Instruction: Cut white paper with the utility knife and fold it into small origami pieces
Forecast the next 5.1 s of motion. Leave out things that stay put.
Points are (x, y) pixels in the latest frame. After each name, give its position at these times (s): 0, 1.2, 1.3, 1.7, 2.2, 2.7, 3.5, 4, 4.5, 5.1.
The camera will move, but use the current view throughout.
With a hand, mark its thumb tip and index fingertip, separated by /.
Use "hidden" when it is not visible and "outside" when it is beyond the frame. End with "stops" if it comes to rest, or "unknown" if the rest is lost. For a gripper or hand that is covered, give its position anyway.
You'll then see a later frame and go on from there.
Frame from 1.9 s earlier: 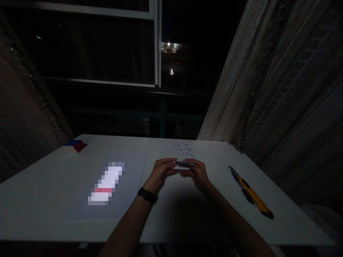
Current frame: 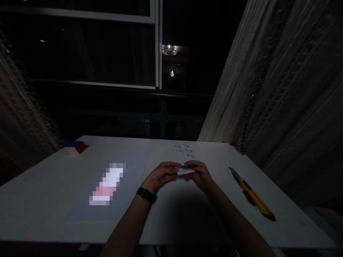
right hand: (190, 169)/(186, 164) (187, 166)/(185, 162) (187, 167)/(186, 162) (188, 168)/(187, 162) (188, 169)/(187, 161) (187, 167)/(186, 162) (187, 167)/(187, 166) (184, 168)/(184, 169) (185, 169)/(185, 165) (179, 170)/(185, 160)

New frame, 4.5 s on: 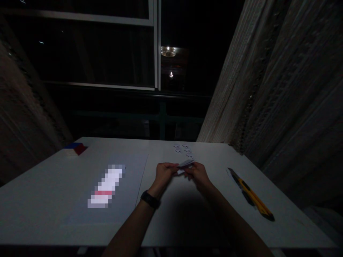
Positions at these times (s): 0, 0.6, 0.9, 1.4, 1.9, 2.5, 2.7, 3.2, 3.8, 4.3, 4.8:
folded white paper: (184, 166) (185, 164) (185, 164) (183, 163) (183, 164) (183, 163) (182, 161) (184, 162) (186, 165) (186, 173) (184, 176)
left hand: (179, 169)/(179, 165) (179, 168)/(179, 165) (180, 168)/(179, 166) (180, 168)/(179, 167) (181, 167)/(180, 168) (178, 168)/(178, 166) (177, 168)/(178, 163) (179, 166)/(178, 164) (180, 164)/(178, 162) (180, 165)/(179, 168) (182, 167)/(177, 174)
right hand: (184, 170)/(184, 166) (179, 171)/(184, 161) (178, 172)/(184, 162) (184, 167)/(188, 171) (189, 161)/(189, 166) (190, 160)/(187, 166) (178, 168)/(181, 173) (185, 164)/(184, 169) (197, 160)/(189, 160) (188, 162)/(189, 165) (185, 164)/(187, 166)

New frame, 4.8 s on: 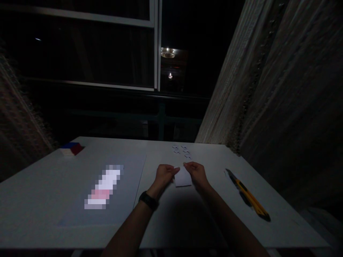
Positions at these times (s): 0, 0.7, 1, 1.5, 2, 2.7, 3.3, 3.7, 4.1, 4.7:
folded white paper: (183, 176) (181, 173) (181, 173) (179, 168) (182, 159) (168, 160) (176, 171) (175, 167) (176, 172) (178, 173)
left hand: (181, 167)/(176, 174) (180, 169)/(176, 172) (179, 169)/(176, 164) (174, 163)/(173, 161) (179, 164)/(178, 161) (172, 162)/(169, 160) (175, 164)/(171, 160) (175, 164)/(172, 161) (178, 166)/(178, 162) (176, 169)/(178, 160)
right hand: (184, 164)/(185, 167) (182, 171)/(183, 163) (182, 170)/(182, 162) (184, 173)/(181, 165) (185, 162)/(184, 168) (186, 171)/(187, 153) (183, 177)/(180, 171) (183, 168)/(181, 172) (180, 171)/(183, 175) (181, 167)/(184, 166)

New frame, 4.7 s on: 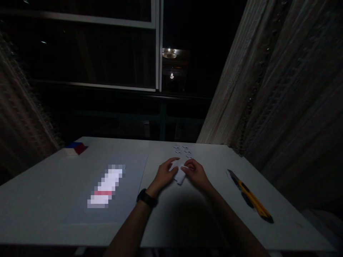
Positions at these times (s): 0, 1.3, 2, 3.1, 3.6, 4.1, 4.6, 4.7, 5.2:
left hand: (178, 169)/(179, 160) (182, 168)/(181, 163) (182, 167)/(181, 165) (182, 168)/(181, 168) stops

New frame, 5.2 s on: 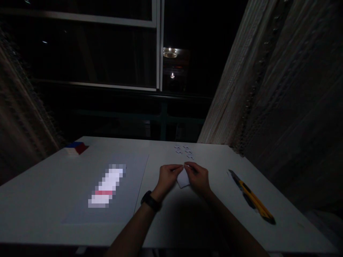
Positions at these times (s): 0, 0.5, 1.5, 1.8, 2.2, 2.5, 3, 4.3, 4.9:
folded white paper: (183, 177) (183, 177) (183, 178) (182, 178) (182, 178) (180, 181) (177, 182) (178, 180) (176, 169)
left hand: (183, 168)/(183, 167) (182, 168)/(182, 167) (180, 170)/(182, 169) (179, 169)/(181, 168) (179, 168)/(180, 168) (181, 168)/(180, 170) (181, 167)/(179, 170) (179, 165)/(178, 169) (173, 159)/(173, 160)
right hand: (186, 167)/(184, 165) (185, 166)/(184, 165) (184, 167)/(185, 171) (183, 168)/(185, 173) (183, 168)/(185, 175) (180, 172)/(182, 176) (179, 175)/(184, 181) (182, 175)/(182, 178) (180, 170)/(183, 158)

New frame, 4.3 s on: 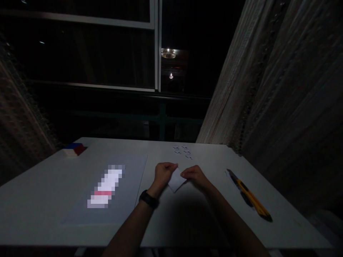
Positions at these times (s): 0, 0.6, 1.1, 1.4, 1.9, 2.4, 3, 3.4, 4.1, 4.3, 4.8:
folded white paper: (177, 180) (175, 169) (180, 170) (182, 170) (182, 166) (177, 173) (175, 173) (176, 170) (179, 171) (179, 169) (179, 167)
left hand: (178, 165)/(177, 169) (172, 159)/(172, 161) (175, 167)/(175, 163) (178, 167)/(177, 164) (178, 164)/(177, 161) (178, 163)/(176, 164) (177, 164)/(176, 163) (176, 162)/(175, 167) (178, 166)/(175, 168) (177, 164)/(175, 167) (176, 165)/(174, 169)
right hand: (181, 175)/(181, 178) (179, 170)/(182, 158) (185, 169)/(184, 166) (187, 168)/(184, 167) (179, 171)/(181, 166) (177, 170)/(174, 175) (177, 170)/(172, 177) (173, 177)/(172, 178) (173, 177)/(176, 178) stops

